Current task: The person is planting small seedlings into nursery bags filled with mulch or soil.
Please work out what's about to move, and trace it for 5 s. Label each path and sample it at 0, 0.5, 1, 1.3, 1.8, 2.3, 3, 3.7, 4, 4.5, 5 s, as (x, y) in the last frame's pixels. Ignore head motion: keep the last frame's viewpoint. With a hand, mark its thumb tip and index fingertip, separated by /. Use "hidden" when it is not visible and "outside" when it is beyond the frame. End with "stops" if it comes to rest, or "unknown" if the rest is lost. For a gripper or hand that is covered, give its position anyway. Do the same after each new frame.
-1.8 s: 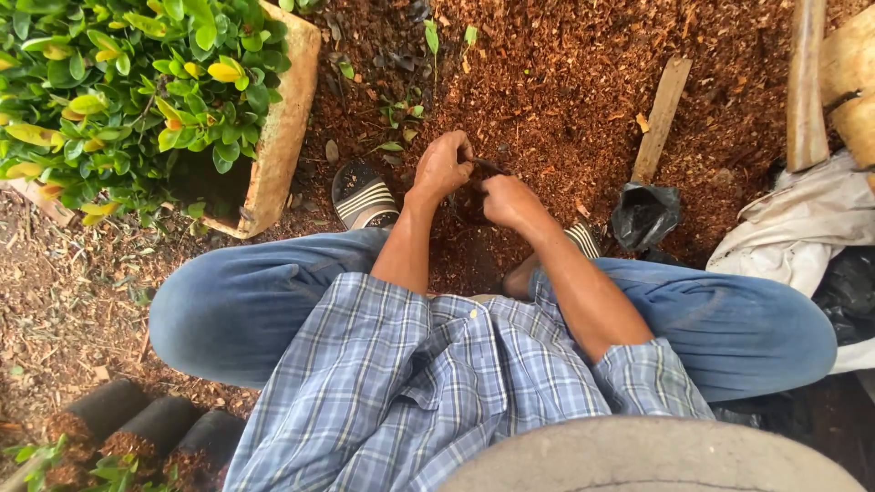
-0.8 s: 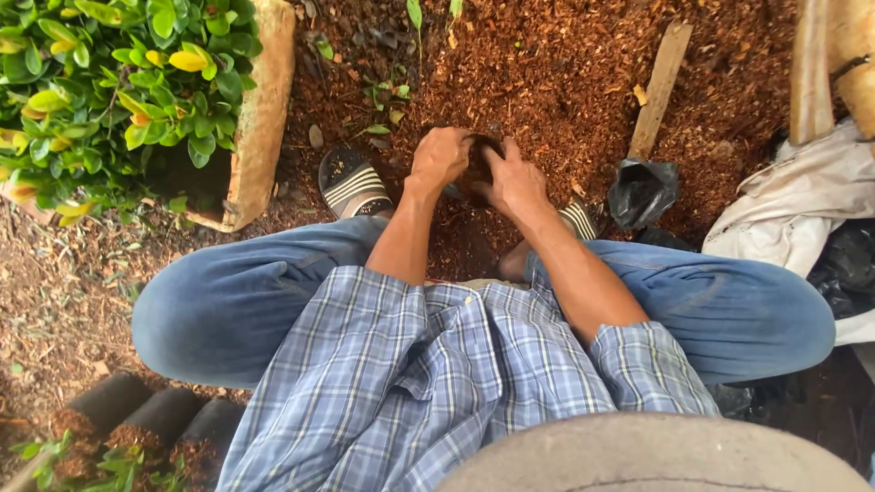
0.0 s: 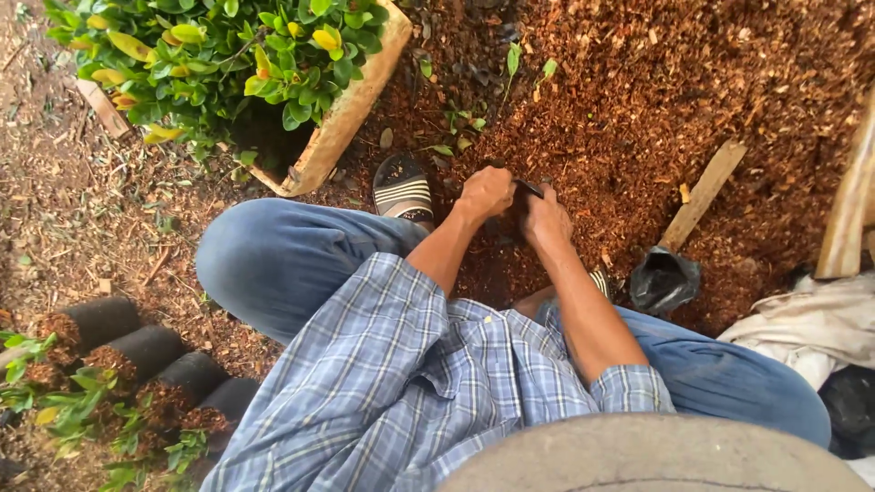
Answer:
black plastic nursery bag: (517, 208) (508, 210) (508, 224) stops
small green seedling: (461, 122) (461, 122) (457, 129) (455, 110) (504, 137) (490, 130) (495, 167) (484, 169) (482, 168) (484, 166) (491, 161)
clump of seedlings with root ball: hidden hidden hidden hidden hidden hidden (269, 93) (274, 87) (279, 88) (286, 87) (289, 96)
left hand: (514, 188)/(504, 190) (485, 149)/(480, 146) (448, 147)/(441, 141) (462, 130)/(455, 124) (512, 153)/(511, 137) (265, 154)/(204, 95) (308, 113)/(243, 87) (308, 104)/(261, 78) (304, 105)/(266, 82) (312, 102)/(277, 77) (305, 101)/(283, 83)
right hand: (525, 210)/(521, 191) (534, 203)/(519, 188) (565, 218)/(562, 200) (523, 213)/(521, 193) (517, 159)/(519, 143) (490, 147)/(489, 139) (506, 180)/(508, 173) (496, 182)/(498, 176) (495, 183)/(497, 176) (497, 182)/(500, 174) (503, 177)/(505, 172)

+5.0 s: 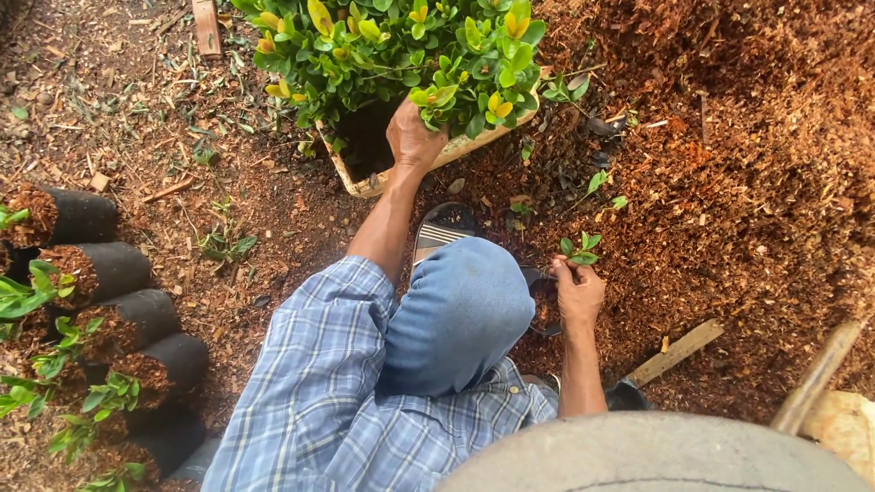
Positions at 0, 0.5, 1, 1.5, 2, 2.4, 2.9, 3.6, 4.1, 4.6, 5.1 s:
small green seedling: (580, 250) (584, 250) (586, 252) (594, 251) (624, 254) (688, 212) (671, 193) (651, 169) (644, 176) (654, 158) (626, 167)
clump of seedlings with root ball: (437, 105) (418, 110) (387, 121) (320, 116) (631, 117) (584, 137) (606, 129) (624, 113) stops
left hand: (446, 116)/(441, 93) (437, 121)/(421, 102) (407, 130)/(392, 115) (318, 129)/(289, 104) (610, 123)/(615, 98) (558, 140)/(560, 94) (587, 134)/(595, 84) (586, 190)/(585, 172) (571, 184)/(565, 178) (551, 164)/(547, 163) (566, 182)/(561, 174)
right hand: (557, 263)/(559, 259) (559, 266)/(561, 260) (556, 267)/(557, 262) (556, 261)/(557, 260) (562, 263)/(561, 265) (600, 225)/(602, 221) (582, 181)/(584, 178) (573, 204)/(567, 205) (571, 208)/(572, 201) (578, 187)/(577, 182) (561, 202)/(560, 198)

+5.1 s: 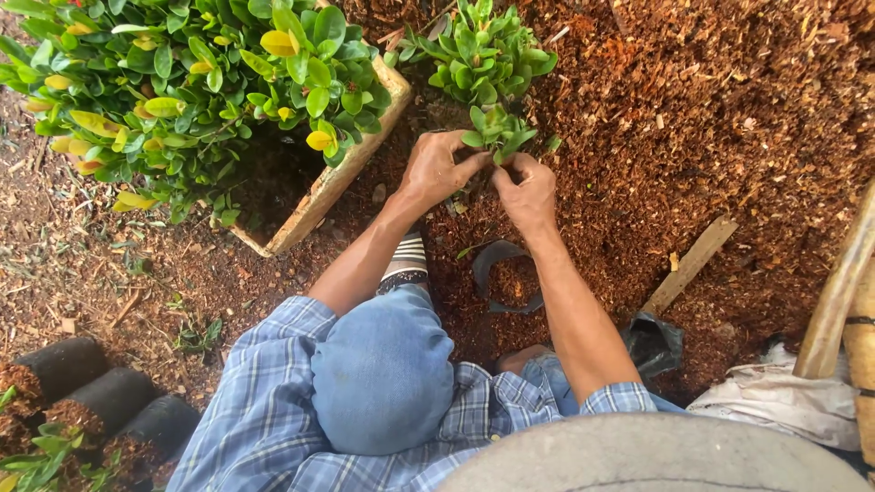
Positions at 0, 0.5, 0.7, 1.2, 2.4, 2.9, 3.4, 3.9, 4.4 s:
small green seedling: (509, 139) (550, 103) (584, 111) stops
clump of seedlings with root ball: (484, 66) (484, 66) (476, 76) (471, 82) (488, 82) (501, 72) stops
light green seedling with bare roots: hidden hidden hidden hidden hidden (476, 152) (517, 183) (584, 192) (612, 157)
left hand: (484, 155)/(477, 145) (467, 141)/(431, 94) (469, 141)/(440, 106) (465, 139)/(444, 108) (439, 152)/(425, 126) (432, 134)/(432, 123) (419, 131)/(420, 120) (423, 80)/(431, 85) (524, 105)/(524, 107)
right hand: (498, 170)/(497, 165) (527, 138)/(560, 114) (499, 148)/(552, 110) (479, 144)/(508, 105) (494, 137)/(506, 120) (472, 153)/(463, 143) (484, 161)/(486, 155) (546, 175)/(545, 165) (558, 166)/(553, 165)

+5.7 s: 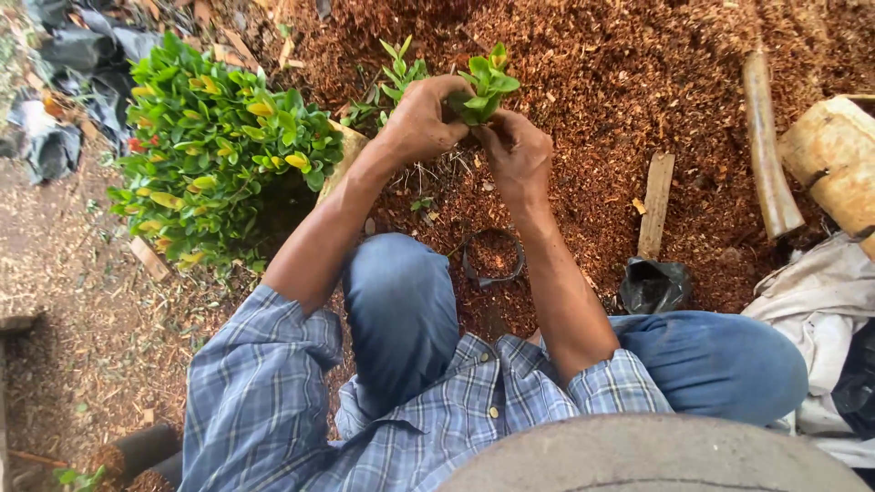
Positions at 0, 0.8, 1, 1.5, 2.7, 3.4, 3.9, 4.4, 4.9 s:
light green seedling with bare roots: (485, 87) (466, 196) (449, 186) (453, 175) (478, 197) (466, 210) (473, 213) (471, 226) (462, 218)
left hand: (464, 124)/(471, 108) (481, 205)/(473, 196) (467, 210)/(463, 200) (469, 222)/(465, 213) (486, 243)/(481, 240) (490, 242)/(484, 240) (490, 259)/(495, 244) (482, 263)/(494, 244) (482, 265)/(492, 244)
right hand: (481, 127)/(484, 114) (482, 207)/(488, 206) (488, 226)/(486, 225) (480, 251)/(483, 255) (553, 244)/(551, 215) (509, 256)/(497, 238) (560, 265)/(541, 241) (506, 237)/(489, 221) (512, 250)/(498, 226)

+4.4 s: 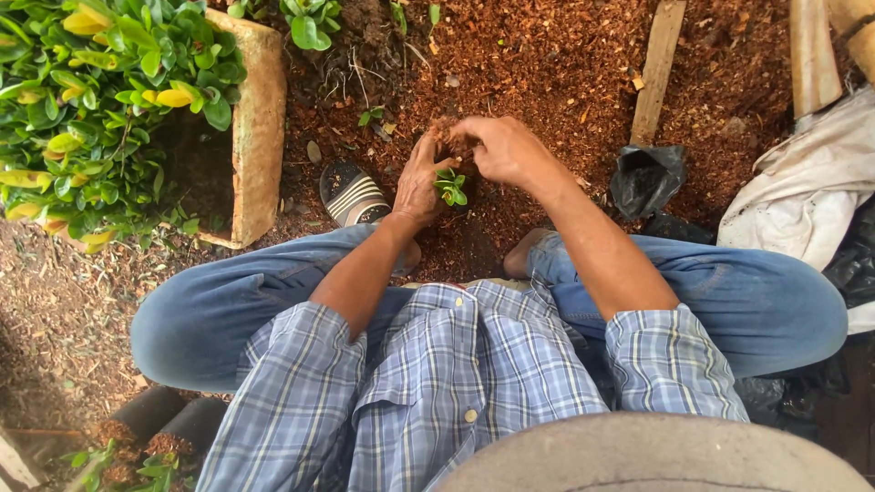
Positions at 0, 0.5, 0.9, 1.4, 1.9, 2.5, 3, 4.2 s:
light green seedling with bare roots: (450, 187) (438, 183) (443, 175) (442, 171) (448, 168) (455, 175) (462, 183) (462, 183)
left hand: (447, 189)/(461, 165) (448, 192)/(459, 166) (451, 186)/(457, 165) (448, 185)/(455, 159) (454, 185)/(457, 151) (442, 170)/(450, 160) (434, 164)/(435, 144) (437, 177)/(454, 144)
right hand: (478, 159)/(455, 139) (485, 173)/(465, 143) (505, 132)/(483, 126) (492, 163)/(462, 149) (508, 164)/(483, 126) (469, 173)/(464, 126) (491, 184)/(486, 148) (476, 160)/(464, 155)

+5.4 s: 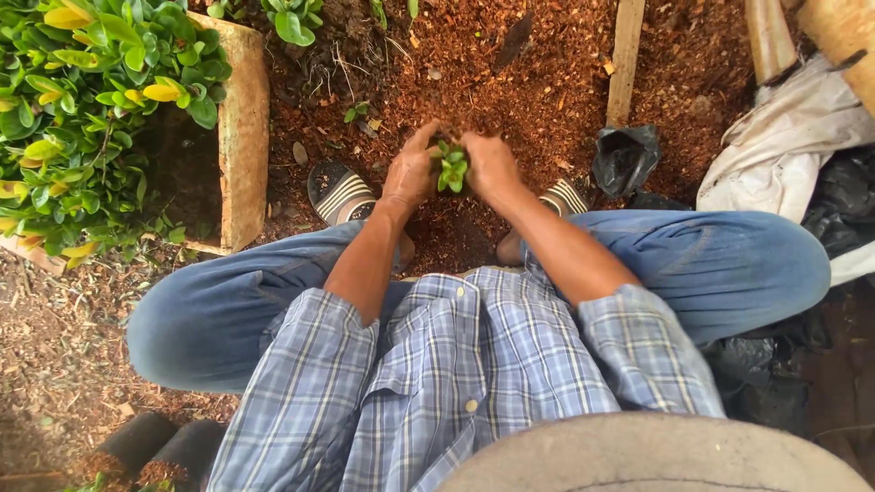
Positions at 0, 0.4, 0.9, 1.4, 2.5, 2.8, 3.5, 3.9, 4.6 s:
left hand: (443, 166)/(450, 146) (440, 148)/(445, 134) (433, 158)/(445, 145) (435, 171)/(445, 148) (434, 167)/(447, 151) (431, 166)/(444, 154) (437, 169)/(446, 148) (443, 181)/(450, 157) (446, 182)/(448, 163)
right hand: (464, 161)/(458, 156) (459, 148)/(458, 143) (476, 163)/(481, 154) (470, 152)/(466, 119) (479, 132)/(470, 120) (473, 129)/(464, 122) (474, 160)/(466, 138) (492, 149)/(482, 142) outside

